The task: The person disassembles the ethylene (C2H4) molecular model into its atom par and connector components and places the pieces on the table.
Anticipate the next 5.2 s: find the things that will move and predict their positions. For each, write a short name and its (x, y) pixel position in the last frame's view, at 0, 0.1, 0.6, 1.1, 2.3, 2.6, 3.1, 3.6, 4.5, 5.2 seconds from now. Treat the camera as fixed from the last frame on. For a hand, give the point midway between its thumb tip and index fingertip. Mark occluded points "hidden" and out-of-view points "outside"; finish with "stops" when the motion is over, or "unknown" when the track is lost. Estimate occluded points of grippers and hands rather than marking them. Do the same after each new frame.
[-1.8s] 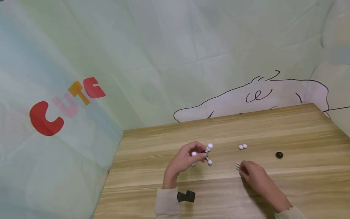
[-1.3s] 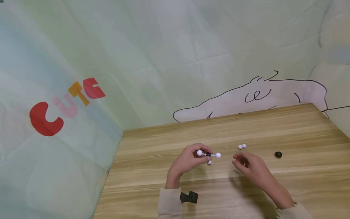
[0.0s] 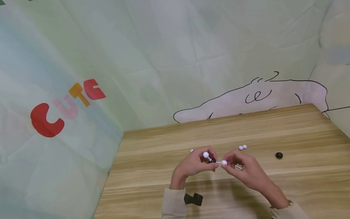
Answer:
white atom ball: (224, 162) (224, 162) (225, 164) (227, 165) (249, 148) (253, 145) (250, 145) (249, 145) hidden (249, 145)
white atom ball: (206, 155) (206, 155) (207, 155) (208, 156) (204, 156) (192, 151) (197, 155) (200, 156) (203, 153) (205, 155)
black atom ball: (213, 161) (213, 161) (214, 161) (215, 162) (211, 164) (200, 156) (205, 157) (207, 158) (210, 156) (212, 159)
white connector rod: (219, 162) (219, 162) (220, 163) (221, 164) (218, 167) (206, 157) (211, 158) (214, 158) (217, 157) (217, 159)
white connector rod: (209, 159) (209, 159) (210, 159) (211, 160) (207, 161) (196, 154) (201, 157) (204, 158) (207, 155) (209, 157)
left hand: (210, 163) (210, 163) (210, 164) (211, 164) (206, 165) (197, 158) (201, 158) (202, 159) (205, 157) (206, 159)

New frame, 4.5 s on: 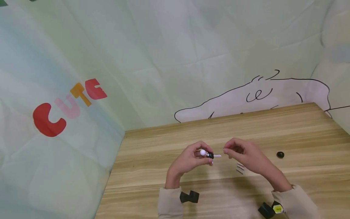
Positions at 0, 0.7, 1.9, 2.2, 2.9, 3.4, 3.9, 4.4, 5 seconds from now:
white atom ball: (203, 152) (205, 154) (186, 146) (193, 142) (208, 146) (221, 155) (224, 160) (227, 161) (239, 146)
black atom ball: (211, 155) (212, 158) (194, 151) (196, 150) (206, 155) (213, 159) (213, 162) (211, 163) (204, 157)
white connector rod: (217, 156) (217, 158) (236, 156) (239, 165) (239, 164) hidden hidden hidden (240, 163)
white connector rod: (207, 155) (209, 156) (190, 149) (195, 147) (207, 151) (217, 158) (219, 162) (218, 164) (211, 158)
left hand: (205, 156) (206, 158) (191, 152) (190, 151) (200, 154) (209, 160) (211, 164) (207, 164) (203, 159)
right hand: (217, 149) (212, 158) (229, 159) (232, 168) (232, 173) (218, 157) (216, 160) (221, 158) (231, 146)

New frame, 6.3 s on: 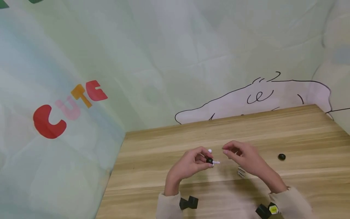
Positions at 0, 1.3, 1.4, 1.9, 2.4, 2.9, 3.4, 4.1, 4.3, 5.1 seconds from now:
black atom ball: (209, 161) (195, 160) (185, 155) (198, 161) (207, 165) (214, 168) (219, 165) hidden hidden (272, 152)
white connector rod: (216, 162) (232, 161) (242, 157) (240, 178) hidden hidden hidden hidden hidden hidden
left hand: (206, 161) (194, 161) (187, 157) (195, 163) (203, 167) (209, 168) (213, 166) (250, 158) (256, 158) (264, 154)
right hand: (217, 149) (227, 163) (234, 161) (234, 178) (230, 171) (213, 165) (220, 163) (242, 160) (250, 160) (269, 159)

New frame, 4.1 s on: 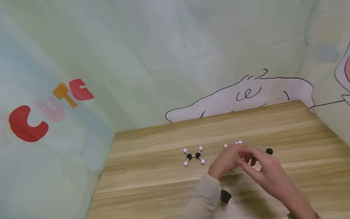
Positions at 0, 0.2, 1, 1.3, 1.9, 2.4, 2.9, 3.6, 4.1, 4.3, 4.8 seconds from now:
black and white ethylene model: (194, 156) (194, 156) (194, 156) (194, 156) (194, 156) (194, 156) (194, 154) (196, 154) (200, 156) (203, 158) (211, 163)
white atom ball: (203, 162) (203, 162) (203, 162) (203, 162) (203, 162) (202, 159) (201, 155) (206, 151) (210, 151) (213, 151) (222, 154)
white connector rod: hidden hidden hidden hidden hidden hidden hidden (202, 151) (206, 151) (209, 152) (216, 155)
white atom ball: (201, 148) (201, 148) (201, 148) (201, 148) (201, 148) hidden hidden (194, 142) hidden hidden hidden
left hand: (239, 154) (245, 154) (253, 150) (254, 151) (253, 149) (220, 143) (194, 155) (196, 151) (200, 152) (203, 153) (210, 158)
right hand: (232, 157) (240, 157) (258, 155) (261, 156) (257, 154) (252, 153) (249, 155) (247, 154) (245, 154) (238, 154) (223, 152)

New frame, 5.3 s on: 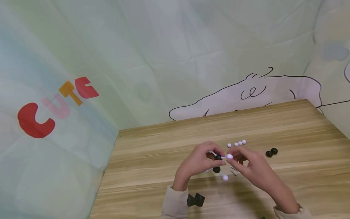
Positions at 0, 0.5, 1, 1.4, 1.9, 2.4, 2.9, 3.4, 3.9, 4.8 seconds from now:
black and white ethylene model: (217, 164) (214, 161) (211, 161) (209, 161) (192, 155) (196, 156) (197, 156) (196, 158) (198, 157) (199, 158)
white atom ball: (230, 157) (228, 156) (227, 158) (226, 159) (242, 149) (226, 143) (219, 146) stops
white connector rod: (224, 158) (224, 156) (223, 158) (222, 158) (204, 151) (207, 149) (208, 148) (208, 149) (208, 148) (210, 151)
white atom ball: hidden (210, 146) (209, 146) (208, 147) (189, 142) (191, 143) (190, 145) (190, 146) (190, 146) (197, 143)
left hand: (217, 158) (215, 155) (213, 156) (212, 157) (197, 151) stops
right hand: (220, 156) (220, 157) (219, 158) (218, 159) (231, 150) (219, 144) (212, 146) (212, 146) (211, 142) (205, 151)

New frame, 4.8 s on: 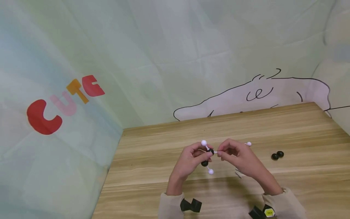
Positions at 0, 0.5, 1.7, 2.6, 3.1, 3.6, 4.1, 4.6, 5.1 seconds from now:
black and white ethylene model: (207, 158) (207, 159) (195, 155) (215, 176) (211, 165) (209, 170) (207, 172) (203, 170) (193, 167)
white connector rod: (216, 152) (217, 153) (238, 174) hidden hidden hidden hidden hidden hidden
white atom ball: (204, 143) (205, 142) (192, 140) (221, 162) (224, 160) (223, 164) (221, 167) (217, 166) (221, 164)
left hand: (205, 151) (203, 150) (193, 148) (212, 170) (210, 162) (210, 166) (208, 168) (205, 166) (193, 161)
right hand: (211, 152) (213, 152) (232, 177) (214, 159) (215, 160) (213, 165) (213, 168) (208, 167) (215, 164)

